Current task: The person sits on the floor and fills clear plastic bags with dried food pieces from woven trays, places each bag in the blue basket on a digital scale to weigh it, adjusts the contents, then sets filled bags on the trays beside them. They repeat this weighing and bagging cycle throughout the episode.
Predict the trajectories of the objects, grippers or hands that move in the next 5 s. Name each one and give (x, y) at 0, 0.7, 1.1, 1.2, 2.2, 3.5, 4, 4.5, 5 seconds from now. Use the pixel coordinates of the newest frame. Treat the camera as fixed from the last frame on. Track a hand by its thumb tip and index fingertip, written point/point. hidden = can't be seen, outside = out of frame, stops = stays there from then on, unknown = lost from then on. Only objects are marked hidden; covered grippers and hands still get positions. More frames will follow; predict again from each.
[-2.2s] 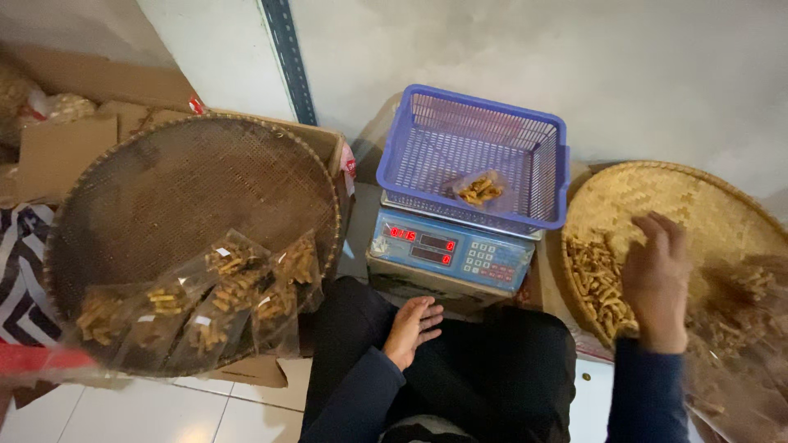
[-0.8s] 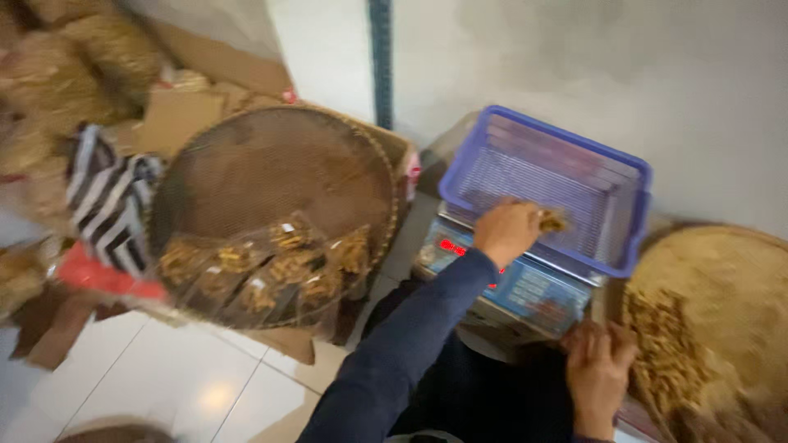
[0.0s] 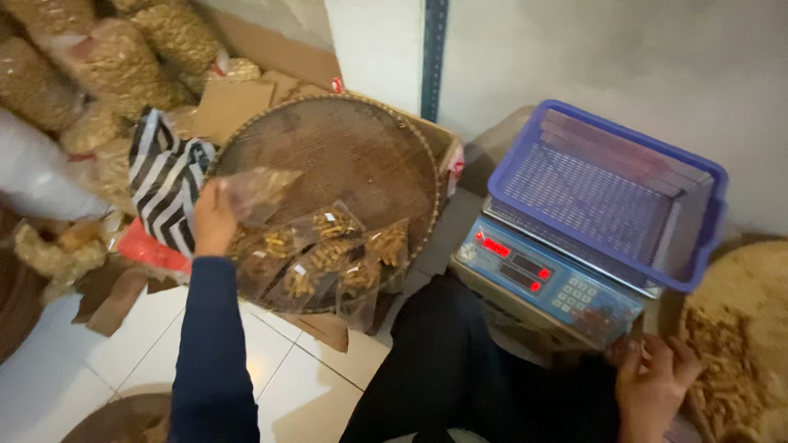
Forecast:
clear bag of dried food sticks: (259, 192) (268, 223) stops
clear bag of dried food sticks: hidden outside outside outside outside (611, 218) (611, 218) (608, 219) (631, 217)
left hand: (226, 175)/(236, 176) (334, 264)/(335, 261) (521, 310)/(525, 299) (519, 309)/(523, 297) (529, 307)/(531, 298) (516, 311)/(520, 301) (519, 322)/(522, 310) (517, 321)/(520, 312) (540, 303)/(578, 323)
right hand: (638, 341)/(649, 339) (765, 379)/(769, 374) outside outside outside (665, 308)/(691, 289) (654, 258)/(673, 225) (626, 225)/(635, 215) (684, 233)/(683, 230)

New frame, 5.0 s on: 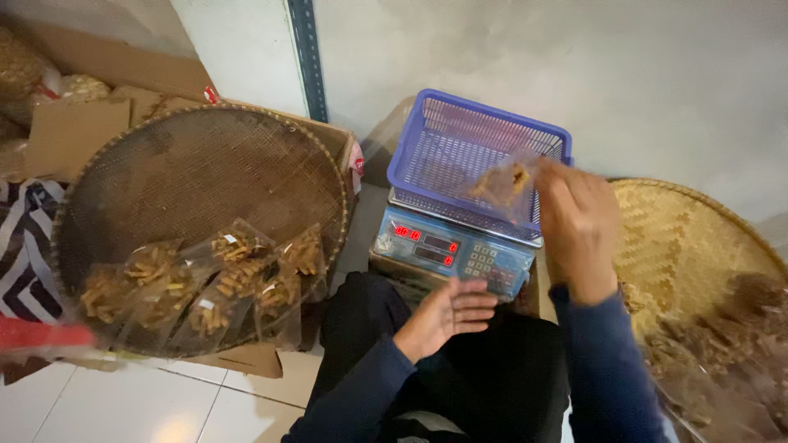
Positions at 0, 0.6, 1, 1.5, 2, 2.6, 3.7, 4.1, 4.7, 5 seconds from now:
clear bag of dried food sticks: (502, 183) (456, 251) (449, 260) (440, 277) (448, 292) (483, 215) (484, 188) stops
left hand: (451, 276)/(485, 285) (455, 254)/(457, 240) (436, 255)/(448, 248) (418, 259)/(439, 255) (427, 267)/(449, 263) (401, 286)/(441, 301) (429, 312)/(439, 312) (433, 310)/(442, 310) (418, 260)/(415, 247) (395, 302)/(391, 293)
right hand: (543, 189)/(540, 187) (503, 303)/(507, 273) (492, 306)/(494, 273) (596, 289)/(600, 277) (552, 313)/(562, 276) (530, 182)/(532, 180) (556, 218)/(552, 195) (626, 303)/(641, 282) (600, 303)/(613, 293) (600, 298)/(604, 292)

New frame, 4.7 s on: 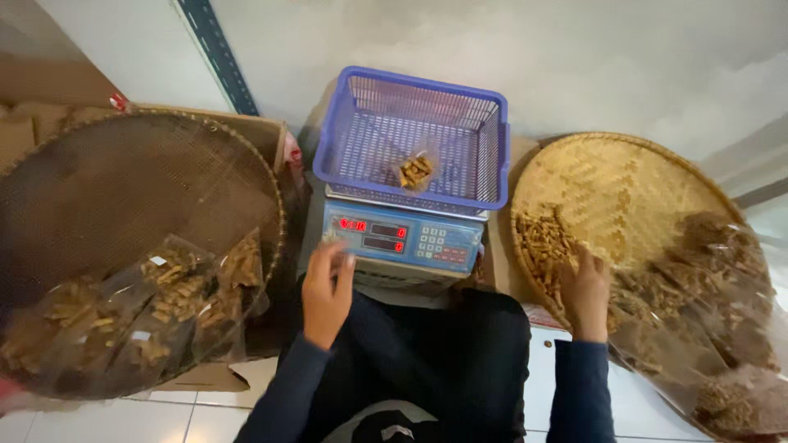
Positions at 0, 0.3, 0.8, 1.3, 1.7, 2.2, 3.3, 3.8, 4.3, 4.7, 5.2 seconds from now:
clear bag of dried food sticks: (415, 171) (415, 171) (415, 171) (415, 171) (415, 171) (412, 171) outside outside stops
left hand: (350, 259)/(347, 245) (336, 304)/(331, 296) (349, 268)/(344, 260) (337, 272)/(331, 264) (344, 262)/(339, 251) (415, 168)/(398, 155) outside unknown
right hand: (550, 267)/(561, 256) (550, 262)/(555, 255) (531, 220)/(535, 211) (485, 206)/(484, 199) (513, 258)/(519, 254) (525, 245)/(527, 248) (521, 248)/(523, 245) (488, 310)/(493, 289) (518, 260)/(525, 256) (599, 260)/(600, 256) (685, 343)/(675, 319)

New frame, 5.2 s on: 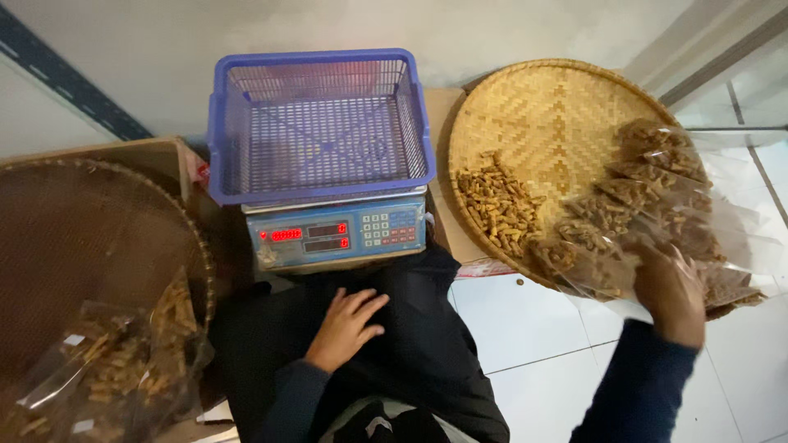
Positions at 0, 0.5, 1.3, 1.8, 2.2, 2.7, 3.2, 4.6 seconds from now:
clear bag of dried food sticks: (564, 260) (564, 260) (571, 252) (454, 145) (326, 169) stops
left hand: (377, 325)/(376, 298) (403, 249)/(406, 242) (299, 281)/(299, 270) (245, 291)/(241, 280) (249, 292)/(243, 281) (246, 289)/(242, 280) (247, 289)/(244, 278) (240, 294)/(237, 283)
right hand: (638, 262)/(625, 241) (649, 295)/(668, 263) (607, 235)/(607, 240) (522, 96)/(531, 103) (326, 128)/(328, 128) (387, 157)/(376, 122) (488, 205)/(492, 186) (472, 195)/(479, 176)

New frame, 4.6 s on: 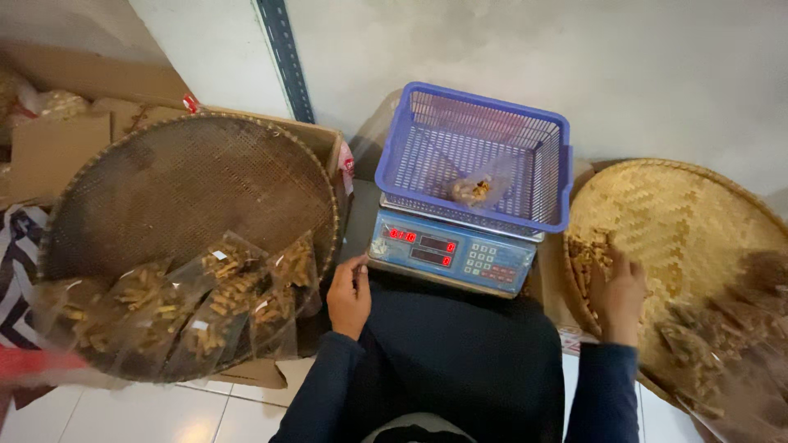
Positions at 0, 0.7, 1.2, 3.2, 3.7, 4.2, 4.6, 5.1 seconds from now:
clear bag of dried food sticks: (475, 190) (475, 190) (475, 190) (95, 248) hidden hidden hidden (118, 263)
clear bag of dried food sticks: hidden hidden hidden hidden (702, 366) (702, 366) (707, 363) (670, 225)
left hand: (363, 267)/(362, 258) (373, 265)/(373, 257) (368, 267)/(367, 258) (89, 239)/(67, 224) unknown
right hand: (592, 259)/(604, 245) (614, 256)/(617, 255) (525, 201)/(527, 189) (594, 306)/(603, 304) (647, 345)/(655, 343) (742, 435)/outside (739, 415)/(748, 427) outside

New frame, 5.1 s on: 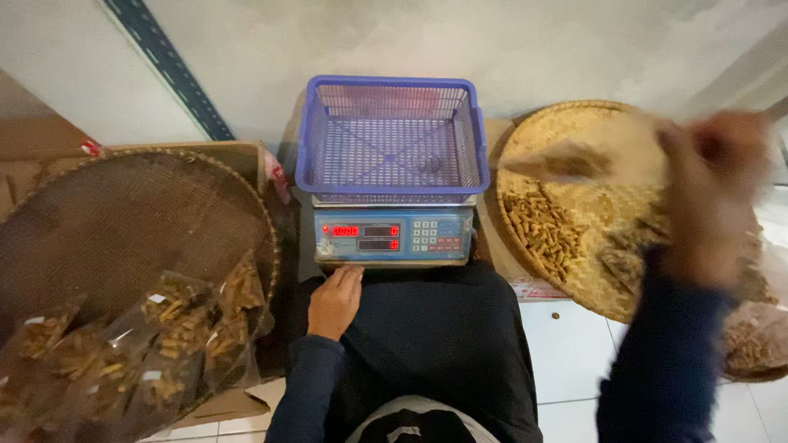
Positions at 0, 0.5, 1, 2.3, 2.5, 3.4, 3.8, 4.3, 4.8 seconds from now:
clear bag of dried food sticks: (569, 162) (414, 172) (415, 173) (415, 173) (418, 173) (381, 238) (383, 243) (378, 254) (382, 280)
left hand: (358, 279)/(359, 268) (355, 279)/(356, 271) (358, 275)/(359, 269) (341, 269)/(341, 261) (396, 273)/(398, 263) (364, 245)/(368, 229) (377, 258)/(377, 239) (347, 264)/(371, 250) (348, 281)/(374, 271)
right hand: (662, 145)/(679, 158) (425, 140)/(434, 143) (458, 149)/(459, 145) (450, 166)/(435, 151) (446, 155)/(438, 154) (472, 243)/(453, 233) (433, 268)/(426, 242) (491, 248)/(483, 239) (520, 236)/(538, 208)

